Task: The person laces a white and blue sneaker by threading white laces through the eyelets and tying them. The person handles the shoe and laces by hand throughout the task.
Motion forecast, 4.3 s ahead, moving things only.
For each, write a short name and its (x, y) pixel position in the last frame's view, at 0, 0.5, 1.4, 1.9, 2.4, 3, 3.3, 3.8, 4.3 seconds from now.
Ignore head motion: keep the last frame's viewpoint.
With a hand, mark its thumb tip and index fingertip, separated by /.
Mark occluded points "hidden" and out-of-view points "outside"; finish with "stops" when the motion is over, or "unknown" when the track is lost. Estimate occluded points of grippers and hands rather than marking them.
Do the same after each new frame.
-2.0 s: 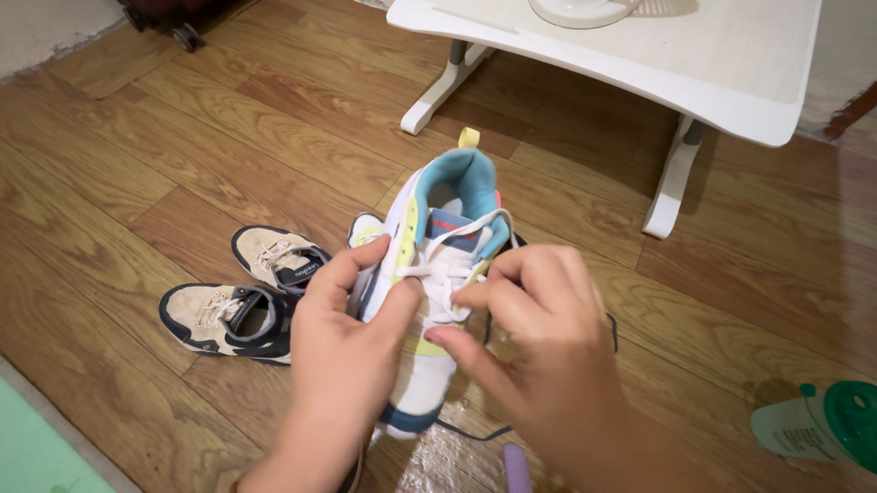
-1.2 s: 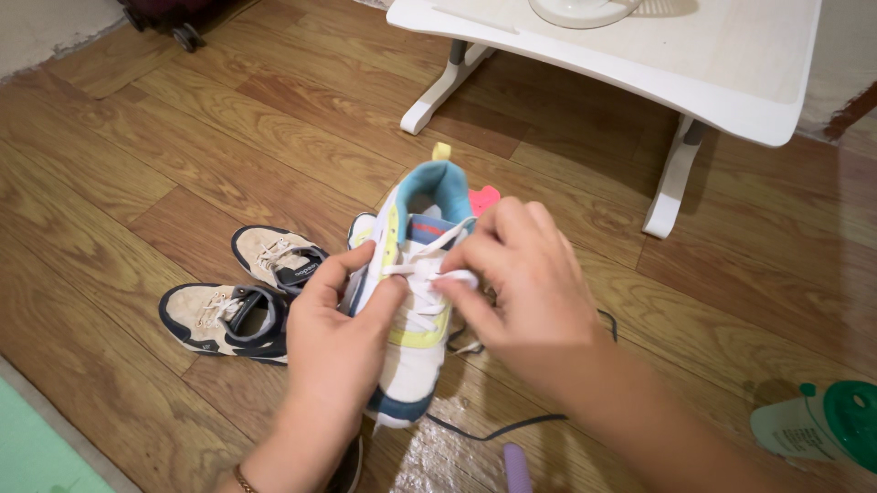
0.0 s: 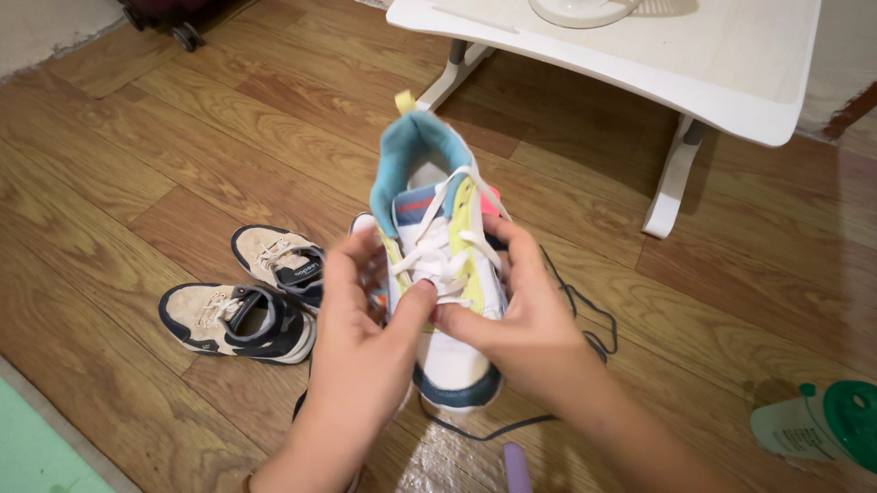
white and blue sneaker: (438, 263) (436, 259) (448, 269) (456, 274) (466, 274) (456, 276) (435, 270) (451, 302) (441, 298)
white shoelace: (438, 257) (442, 261) (392, 247) (397, 247) (463, 271) (456, 273) (438, 273) (448, 288) (438, 285)
left hand: (422, 282)/(374, 223) (416, 257)/(400, 213) (278, 183)/(291, 191) (275, 195)/(283, 194) (444, 284)/(429, 276) (443, 295)/(420, 278) (435, 279)/(417, 276) (445, 309)/(424, 295) (436, 299)/(420, 294)
right hand: (436, 312)/(477, 220) (444, 316)/(484, 202) (465, 323)/(497, 216) (480, 322)/(504, 221) (480, 321)/(511, 229) (473, 328)/(504, 233) (469, 300)/(466, 264) (482, 281)/(480, 280) (473, 303)/(457, 280)

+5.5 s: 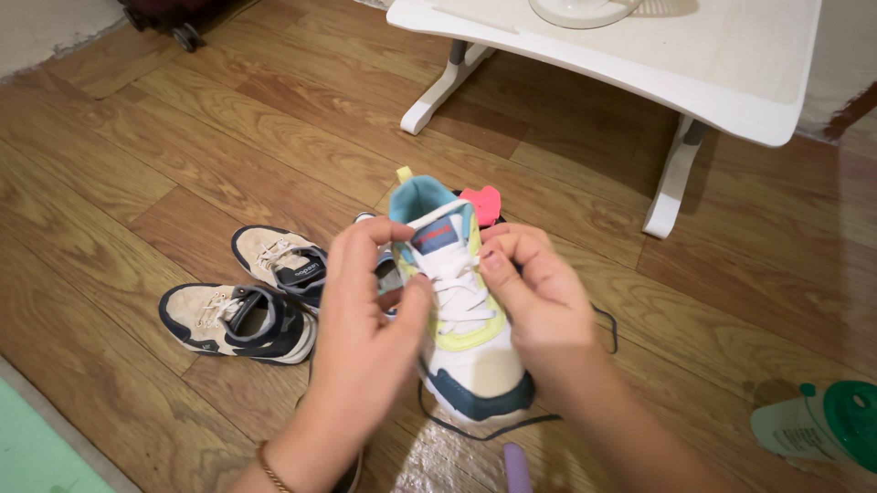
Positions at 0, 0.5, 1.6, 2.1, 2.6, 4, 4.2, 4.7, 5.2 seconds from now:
white and blue sneaker: (456, 294) (442, 312) (348, 260) (420, 270) (432, 268) (379, 282) (379, 282) (405, 286) (425, 299)
white shoelace: (455, 281) (443, 277) (414, 241) (431, 265) (443, 272) (420, 272) (419, 272) (441, 277) (439, 285)
left hand: (424, 280)/(414, 240) (453, 305)/(384, 248) (347, 257)/(321, 201) (417, 272)/(381, 202) (432, 283)/(388, 208) (383, 289)/(338, 229) (384, 287)/(339, 230) (408, 293)/(367, 232) (421, 297)/(385, 242)
right hand: (488, 254)/(477, 257) (498, 256)/(486, 258) (682, 228)/(685, 211) (493, 276)/(471, 294) (498, 260)/(468, 275) (752, 242)/(754, 240) (785, 244)/(771, 236) (776, 196)/(794, 182) (495, 234)/(490, 217)

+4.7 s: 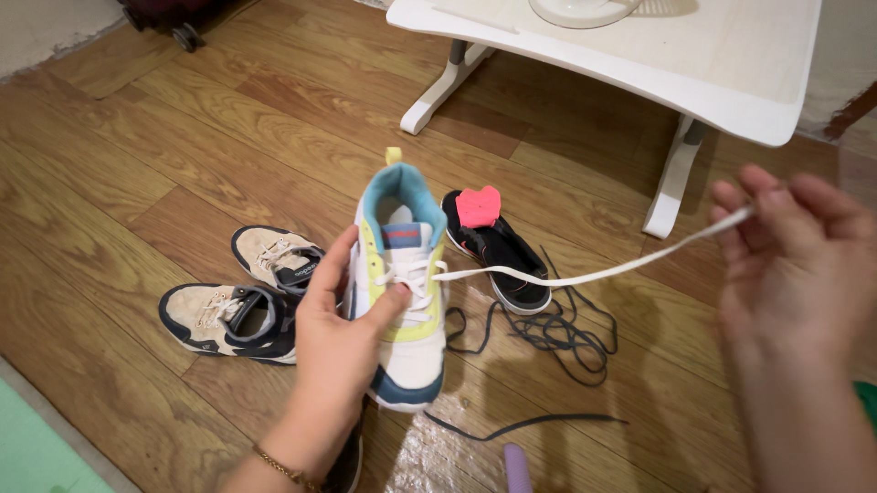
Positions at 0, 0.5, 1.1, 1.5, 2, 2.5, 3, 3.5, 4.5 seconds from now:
white and blue sneaker: (403, 285) (423, 298) (426, 303) (427, 298) (434, 294) (432, 298) (418, 272) (426, 256) (416, 270)
white shoelace: (438, 277) (436, 284) (431, 298) (417, 289) (428, 281) (436, 289) (428, 264) (436, 268) (446, 285)
left hand: (406, 292)/(365, 231) (419, 296)/(383, 241) (418, 299)/(382, 241) (422, 298)/(388, 236) (423, 298)/(390, 233) (418, 295)/(386, 237) (401, 275)/(365, 211) (411, 274)/(377, 179) (406, 290)/(384, 201)
right hand: (773, 195)/(792, 181) (492, 234)/(486, 216) (476, 334)/(456, 314) (421, 294)/(419, 283) (416, 299)/(461, 290) (436, 335)/(454, 321) (519, 271)/(517, 262) (500, 289)/(491, 268) (516, 361)/(494, 321)

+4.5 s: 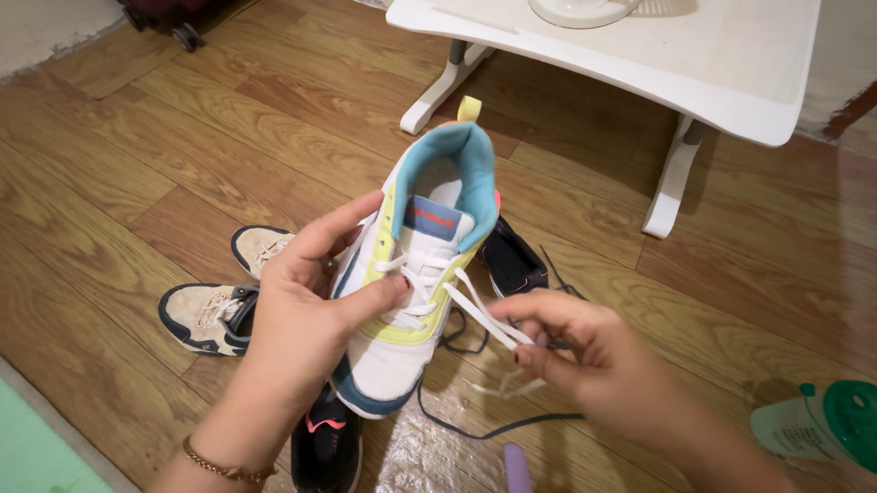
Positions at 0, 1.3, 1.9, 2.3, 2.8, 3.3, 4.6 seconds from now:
white and blue sneaker: (415, 270) (358, 277) (361, 283) (406, 298) (416, 303) (444, 332) (438, 290)
white shoelace: (445, 285) (404, 271) (398, 274) (422, 291) (444, 298) (461, 306) (441, 298)
left hand: (404, 290)/(382, 200) (350, 283)/(329, 219) (356, 288)/(331, 227) (396, 303)/(377, 236) (407, 305)/(384, 237) (439, 313)/(415, 268) (427, 310)/(401, 248)
right hand: (517, 361)/(494, 321) (794, 226)/(779, 247) (531, 259)/(513, 239) (473, 291)/(464, 274) (534, 267)/(518, 273) (512, 259)/(491, 242) (461, 295)/(474, 292)

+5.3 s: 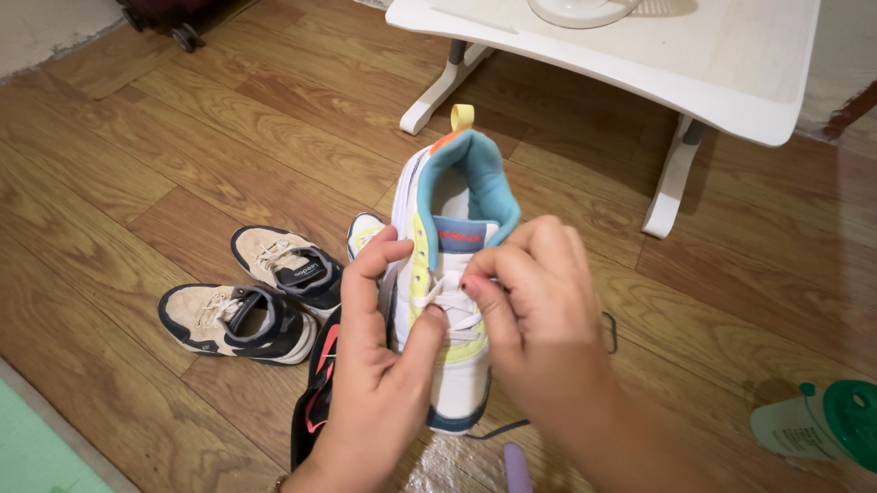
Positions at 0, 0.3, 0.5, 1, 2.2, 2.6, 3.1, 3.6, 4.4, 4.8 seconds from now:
white and blue sneaker: (447, 281) (448, 287) (452, 293) (458, 306) (460, 340) (461, 357) (459, 341) (465, 341) (462, 341) (458, 336)
white shoelace: (449, 296) (447, 303) (451, 304) (454, 317) (461, 343) (457, 357) (466, 343) (478, 352) (466, 343) (462, 339)
left hand: (435, 316)/(404, 249) (434, 317)/(407, 248) (439, 320)/(419, 252) (442, 329)/(433, 255) (445, 339)/(453, 281) (448, 351)/(457, 296) (446, 343)/(456, 285) (456, 356)/(473, 303) (446, 347)/(454, 288) (444, 339)/(452, 283)
right hand: (469, 280)/(474, 274) (458, 297)/(469, 289) (460, 297)/(475, 290) (468, 326)/(489, 309) (486, 335)/(458, 322) (484, 356)/(468, 338) (490, 342)/(504, 331) (502, 343)/(506, 329) (475, 341)/(477, 321) (475, 324)/(471, 314)

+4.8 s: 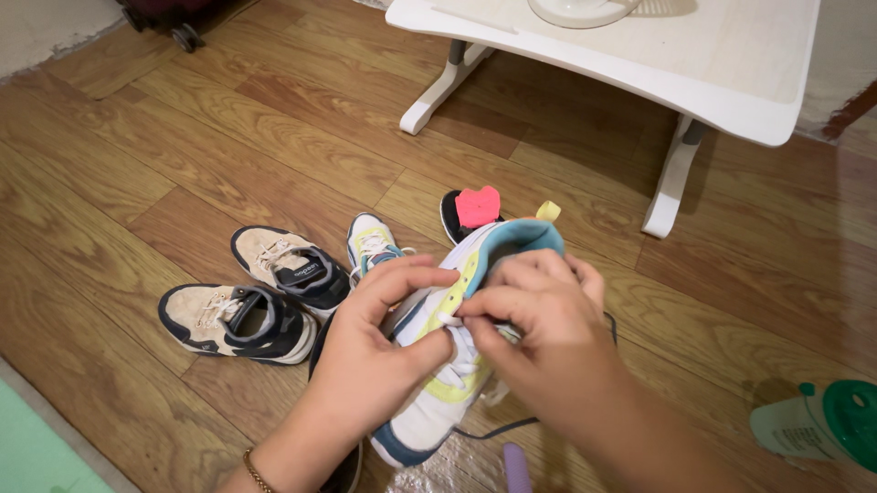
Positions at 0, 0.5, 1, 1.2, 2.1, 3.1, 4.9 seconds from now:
white and blue sneaker: (458, 337) (454, 336) (441, 321) (438, 322) (438, 306) (443, 295) (442, 415)
white shoelace: (462, 340) (460, 335) (438, 308) (444, 306) (447, 295) (440, 300) (473, 337)
left hand: (444, 340)/(452, 284) (448, 336)/(449, 282) (434, 315)/(429, 263) (436, 317)/(433, 269) (421, 301)/(411, 262) (437, 307)/(419, 266) (439, 410)/(440, 382)
right hand: (474, 325)/(470, 315) (466, 330)/(465, 320) (445, 298)/(452, 289) (448, 258)/(448, 258) (478, 254)/(497, 244) (440, 270)/(465, 266) outside

